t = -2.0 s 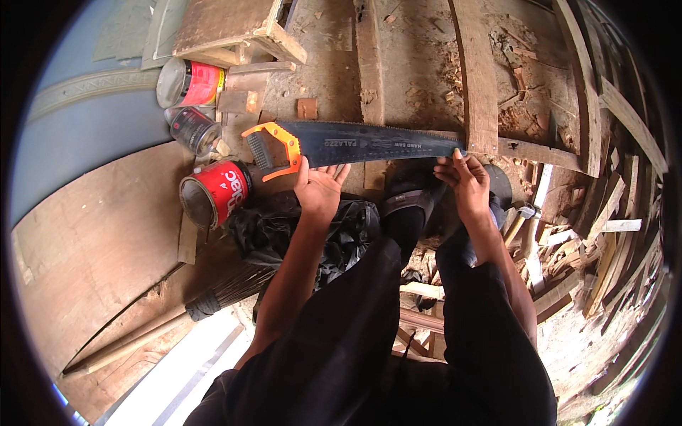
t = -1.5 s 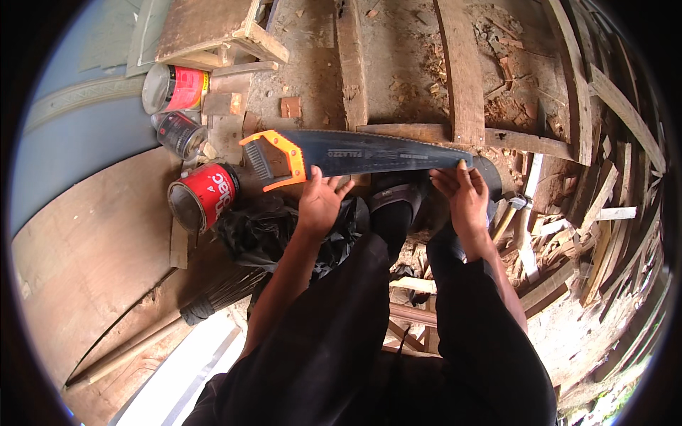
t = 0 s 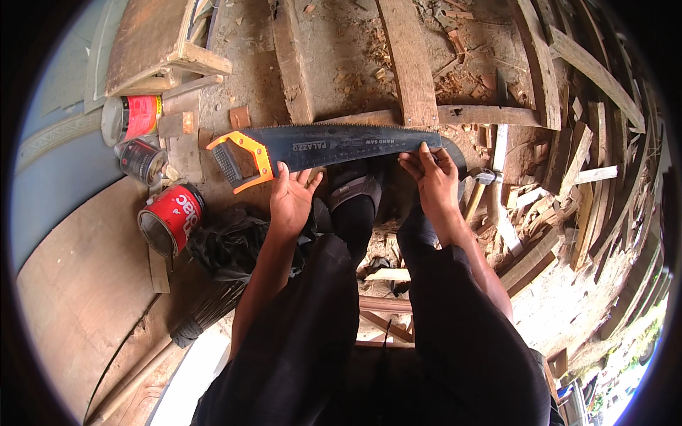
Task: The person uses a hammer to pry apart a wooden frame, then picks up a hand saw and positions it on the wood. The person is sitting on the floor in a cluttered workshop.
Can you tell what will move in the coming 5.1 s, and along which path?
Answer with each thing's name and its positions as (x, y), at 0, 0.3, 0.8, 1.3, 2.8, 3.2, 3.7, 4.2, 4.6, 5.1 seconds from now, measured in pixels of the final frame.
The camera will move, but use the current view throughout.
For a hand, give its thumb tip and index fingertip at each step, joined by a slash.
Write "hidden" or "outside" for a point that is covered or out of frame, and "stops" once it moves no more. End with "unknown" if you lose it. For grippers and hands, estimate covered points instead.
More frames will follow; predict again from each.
left hand: (277, 166)/(292, 156) (277, 165)/(293, 155) (278, 166)/(294, 158) (277, 166)/(294, 157) (282, 166)/(298, 161) (286, 162)/(303, 155) (288, 162)/(302, 154) (296, 164)/(306, 166) stops

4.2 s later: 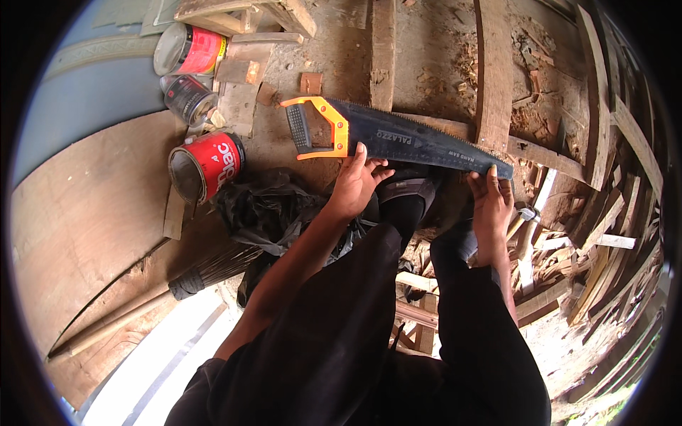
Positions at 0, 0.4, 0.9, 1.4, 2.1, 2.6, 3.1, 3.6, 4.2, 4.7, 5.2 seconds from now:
hand saw with orange handle: (399, 137) (400, 137) (400, 137) (399, 137) (400, 137) (394, 136) (393, 116) (399, 103) stops
left hand: (357, 146)/(367, 151) (360, 146)/(371, 150) (358, 144)/(371, 148) (360, 144)/(372, 150) (357, 143)/(369, 149) (355, 141)/(361, 144) (351, 125)/(352, 133) (359, 115)/(359, 112) (358, 115)/(358, 111) (358, 115)/(357, 109) (353, 113)/(354, 115)
right hand: (493, 170)/(487, 170) (493, 169)/(487, 169) (483, 163)/(480, 167) (482, 162)/(481, 167) (485, 161)/(481, 170) (479, 168)/(477, 166) (489, 157)/(487, 155) (489, 129)/(485, 138) stops

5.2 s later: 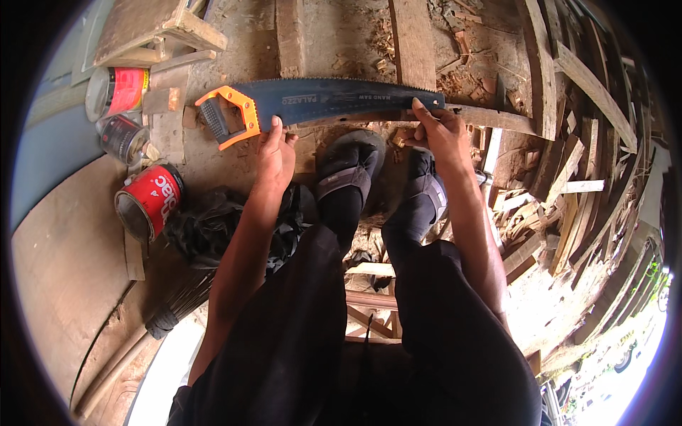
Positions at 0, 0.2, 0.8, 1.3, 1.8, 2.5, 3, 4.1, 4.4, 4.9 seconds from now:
hand saw with orange handle: (320, 98) (319, 99) (319, 98) (319, 99) (317, 98) (317, 99) (315, 99) (314, 107) (313, 119) (271, 92)
left hand: (274, 118)/(276, 119) (273, 118)/(275, 119) (274, 118)/(275, 117) (273, 118)/(275, 116) (276, 118)/(277, 115) (274, 117)/(277, 118) (277, 119)/(278, 114) (279, 100)/(261, 70) (265, 129)/(256, 129) (285, 138)/(279, 138)
right hand: (416, 101)/(412, 116) (415, 102)/(410, 118) (415, 103)/(410, 121) (415, 103)/(409, 120) (417, 102)/(415, 129) (434, 102)/(440, 111) (430, 101)/(438, 109) (430, 103)/(437, 112) (439, 97)/(445, 105) (388, 170)/(394, 131)

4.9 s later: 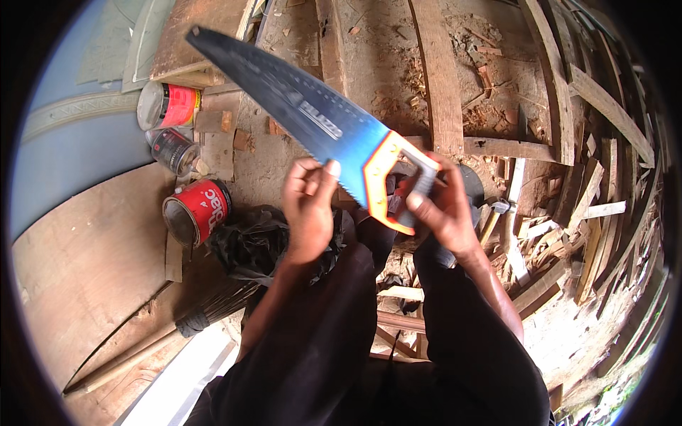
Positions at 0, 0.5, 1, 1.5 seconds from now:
hand saw with orange handle: (320, 126) (391, 194) (401, 186) (409, 182)
left hand: (331, 166)/(326, 166) (308, 176)/(319, 181) (327, 183)/(332, 181) (338, 183)/(340, 182)
right hand: (419, 197)/(425, 163) (490, 182)/(480, 190) (492, 182)/(493, 173) (490, 189)/(507, 178)

